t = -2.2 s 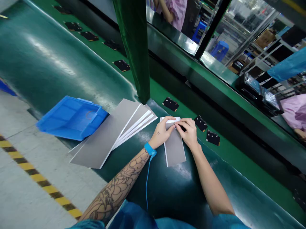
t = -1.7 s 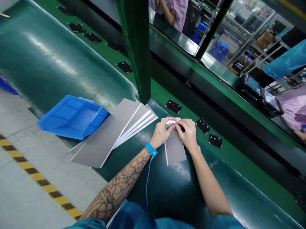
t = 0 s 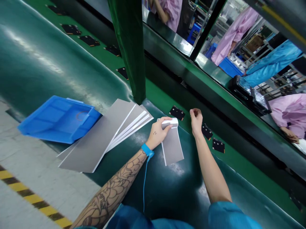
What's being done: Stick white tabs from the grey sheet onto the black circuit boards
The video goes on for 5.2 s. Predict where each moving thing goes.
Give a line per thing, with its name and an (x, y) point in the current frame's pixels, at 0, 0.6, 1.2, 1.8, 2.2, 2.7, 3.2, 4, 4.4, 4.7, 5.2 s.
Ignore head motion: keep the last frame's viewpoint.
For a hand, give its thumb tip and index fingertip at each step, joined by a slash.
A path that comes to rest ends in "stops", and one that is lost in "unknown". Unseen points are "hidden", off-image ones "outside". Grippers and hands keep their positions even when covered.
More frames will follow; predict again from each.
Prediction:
grey sheet of adhesive tabs: (171, 142) (172, 143) (173, 142) (172, 139) (172, 140) (173, 141) (174, 145) (179, 148) (181, 146) (184, 148) (185, 148)
left hand: (170, 125)/(171, 120) (169, 126)/(171, 120) (171, 125)/(173, 118) (169, 124)/(171, 120) (169, 125)/(171, 121) (169, 126)/(171, 122) (172, 126)/(173, 124) (180, 125)/(181, 123) (183, 130)/(184, 126) (186, 131)/(186, 127) (186, 132)/(187, 127)
right hand: (191, 110)/(192, 111) (172, 125)/(170, 125) (173, 125)/(171, 124) (191, 116)/(191, 118) (189, 118)/(188, 120) (208, 122)/(207, 122) (195, 131)/(193, 130) (190, 133)/(189, 128) (187, 134)/(187, 129) (190, 132)/(190, 128) (188, 132)/(186, 130)

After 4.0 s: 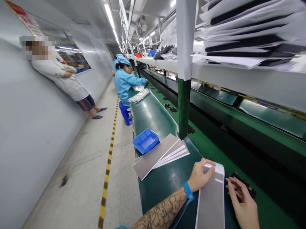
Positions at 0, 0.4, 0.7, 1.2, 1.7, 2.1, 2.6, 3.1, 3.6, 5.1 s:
grey sheet of adhesive tabs: (211, 200) (216, 202) (219, 207) (220, 205) (217, 205) (216, 205) (203, 217) (202, 216) (200, 210) (210, 192)
left hand: (215, 169)/(216, 167) (219, 177)/(221, 174) (222, 179)/(223, 176) (221, 180)/(224, 175) (221, 180)/(223, 175) (220, 178)/(222, 177) (219, 196)/(225, 196) (219, 194)/(224, 196) (216, 189)/(221, 191) (214, 169)/(218, 166)
right hand: (228, 186)/(230, 180) (225, 187)/(227, 181) (229, 184)/(230, 180) (225, 183)/(223, 179) (224, 184)/(222, 182) (228, 184)/(228, 185) (200, 148)/(209, 133) (210, 141)/(212, 138) (212, 142)/(212, 145) (218, 173)/(216, 170)

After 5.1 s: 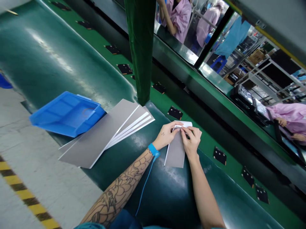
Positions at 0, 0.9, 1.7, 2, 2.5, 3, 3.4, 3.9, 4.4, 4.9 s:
grey sheet of adhesive tabs: (176, 146) (167, 131) (168, 133) (169, 134) (169, 134) (169, 134) (170, 134) (175, 143) (175, 141) (174, 140)
left hand: (179, 129)/(183, 126) (159, 118)/(162, 111) (162, 119)/(165, 113) (163, 120)/(165, 113) (163, 120)/(166, 113) (163, 120)/(166, 113) (165, 121)/(167, 114) (175, 126)/(179, 120) (175, 125)/(179, 119) (175, 124)/(179, 117)
right hand: (183, 131)/(181, 129) (182, 115)/(183, 117) (184, 118)/(184, 119) (186, 118)/(185, 121) (188, 120)/(188, 122) (190, 122)/(190, 124) (194, 122)/(196, 123) (178, 125)/(176, 123) stops

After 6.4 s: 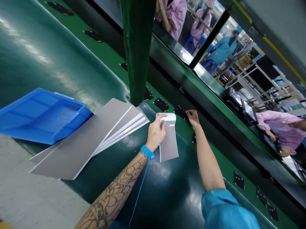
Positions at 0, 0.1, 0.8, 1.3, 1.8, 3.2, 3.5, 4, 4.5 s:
left hand: (164, 124)/(167, 117) (164, 124)/(167, 117) (165, 124)/(168, 117) (167, 125)/(170, 118) (168, 124)/(172, 118) (166, 122)/(168, 116) (169, 123)/(171, 117) stops
right hand: (186, 111)/(186, 113) (187, 111)/(186, 113) (191, 113)/(192, 113) (169, 123)/(168, 122) (170, 123)/(169, 122) (200, 119)/(200, 119) (184, 122)/(183, 121) (171, 124)/(168, 122) (169, 123)/(168, 122)

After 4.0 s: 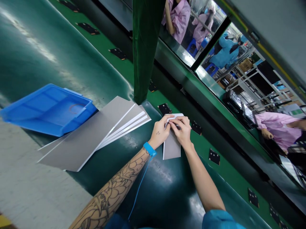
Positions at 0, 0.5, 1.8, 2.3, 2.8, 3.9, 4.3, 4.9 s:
grey sheet of adhesive tabs: (172, 139) (172, 138) (171, 134) (171, 135) (174, 145) (175, 146) (174, 145) (172, 144)
left hand: (170, 123)/(174, 117) (170, 123)/(175, 117) (167, 120)/(170, 116) (168, 121)/(170, 118) (180, 131)/(181, 127) (182, 132)/(182, 129) (181, 132)/(182, 129) (178, 130)/(179, 127)
right hand: (172, 123)/(169, 121) (171, 122)/(169, 121) (195, 130)/(194, 131) (194, 131)/(194, 132) (189, 132)/(190, 129) (188, 135)/(185, 133) (187, 134)/(185, 134) (207, 139)/(206, 139)

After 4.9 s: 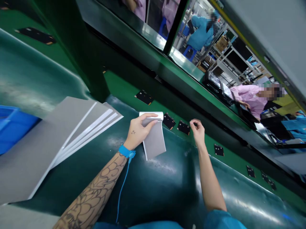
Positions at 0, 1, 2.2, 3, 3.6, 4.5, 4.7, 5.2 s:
grey sheet of adhesive tabs: (153, 137) (153, 137) (160, 143) stops
left hand: (157, 120)/(157, 117) (156, 121)/(156, 118) (165, 127)/(166, 123) (166, 128)/(166, 124) (166, 129)/(167, 125) (164, 129)/(163, 125) stops
right hand: (190, 123)/(190, 124) (189, 128)/(189, 129) (170, 128)/(169, 126) (171, 130)/(170, 127) (170, 131)/(169, 130) (191, 133)/(195, 127) (196, 129)/(195, 130) (194, 131)/(194, 132)

